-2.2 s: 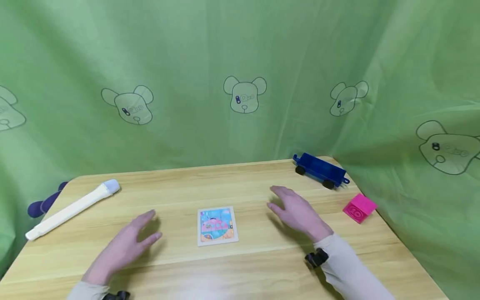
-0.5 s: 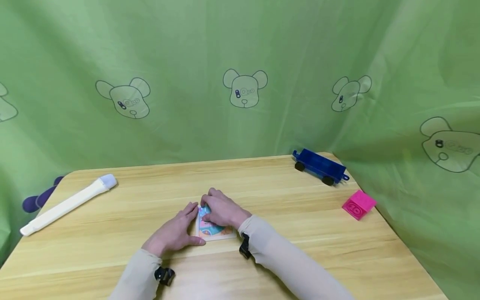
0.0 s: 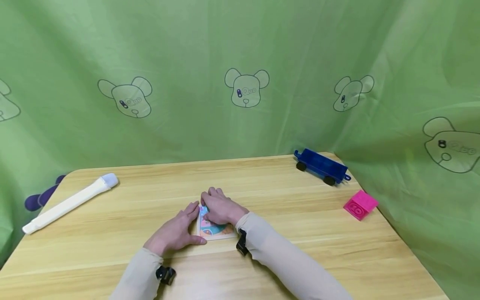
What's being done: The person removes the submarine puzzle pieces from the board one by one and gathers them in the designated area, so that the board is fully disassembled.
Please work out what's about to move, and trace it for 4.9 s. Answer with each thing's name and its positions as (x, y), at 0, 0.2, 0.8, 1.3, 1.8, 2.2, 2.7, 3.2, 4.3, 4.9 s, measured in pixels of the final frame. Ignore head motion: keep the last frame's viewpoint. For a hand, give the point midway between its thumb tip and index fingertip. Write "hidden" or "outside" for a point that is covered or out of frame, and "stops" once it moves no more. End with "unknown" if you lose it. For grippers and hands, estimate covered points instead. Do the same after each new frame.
blue and purple corner puzzle piece: (204, 210) (204, 210) (204, 210) (204, 209) (204, 210) (205, 209) (206, 210) (230, 199) (260, 192) (260, 192)
right hand: (215, 211) (215, 210) (215, 210) (216, 210) (216, 210) (217, 206) (219, 204) (244, 193) (272, 188) (257, 188)

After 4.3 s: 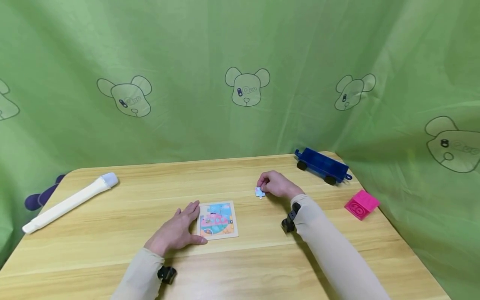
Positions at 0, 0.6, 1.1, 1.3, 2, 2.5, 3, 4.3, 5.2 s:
light blue edge puzzle piece: (215, 208) (215, 208) (215, 208) (214, 208) (215, 209) (213, 208) (213, 208) (283, 193) (281, 192)
right hand: (272, 187) (258, 187) (229, 206) (227, 208) (226, 209) (223, 210) (225, 205) (293, 188) (291, 185)

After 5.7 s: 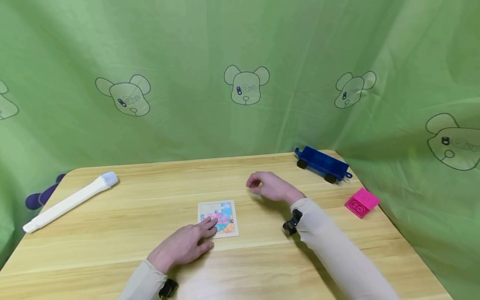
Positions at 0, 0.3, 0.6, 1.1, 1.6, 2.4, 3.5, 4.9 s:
light blue corner puzzle piece: (226, 208) (226, 208) (226, 207) (226, 208) (225, 206) (231, 203) (300, 191) hidden
right hand: (261, 188) (244, 198) (235, 206) (235, 210) (234, 207) (241, 198) (310, 184) (301, 179)

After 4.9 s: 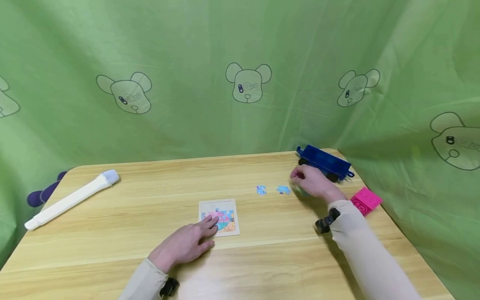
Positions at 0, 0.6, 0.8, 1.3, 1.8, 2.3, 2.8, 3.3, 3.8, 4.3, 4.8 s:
pink and blue notched puzzle piece: (205, 216) (205, 216) (205, 216) (205, 216) (207, 216) (207, 216) (207, 216) (208, 215) (230, 211) (262, 208) (266, 208)
left hand: (228, 232) (228, 233) (227, 232) (226, 235) (221, 241) stops
right hand: (302, 178) (241, 199) (229, 205) (221, 210) (222, 213) (221, 212) (220, 211) (221, 209) (242, 204) (274, 203) (277, 204)

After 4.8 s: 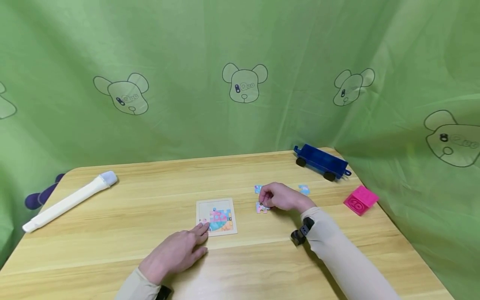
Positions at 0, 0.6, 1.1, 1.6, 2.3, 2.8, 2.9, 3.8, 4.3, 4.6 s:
mostly pink puzzle piece: (215, 216) (215, 216) (215, 216) (214, 215) (214, 214) (215, 214) (215, 213) (217, 210) (230, 211) (246, 206)
right hand: (275, 203) (271, 199) (242, 203) (225, 211) (225, 213) (226, 212) (226, 212) (226, 208) (243, 204) (258, 201)

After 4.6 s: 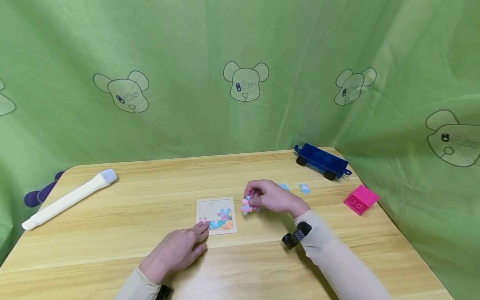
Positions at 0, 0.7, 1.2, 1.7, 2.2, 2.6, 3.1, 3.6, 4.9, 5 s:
mostly pink puzzle piece: (247, 205) (282, 207) stops
right hand: (259, 200) (294, 199) (297, 200) (292, 194) (257, 201) (241, 207) (233, 212) stops

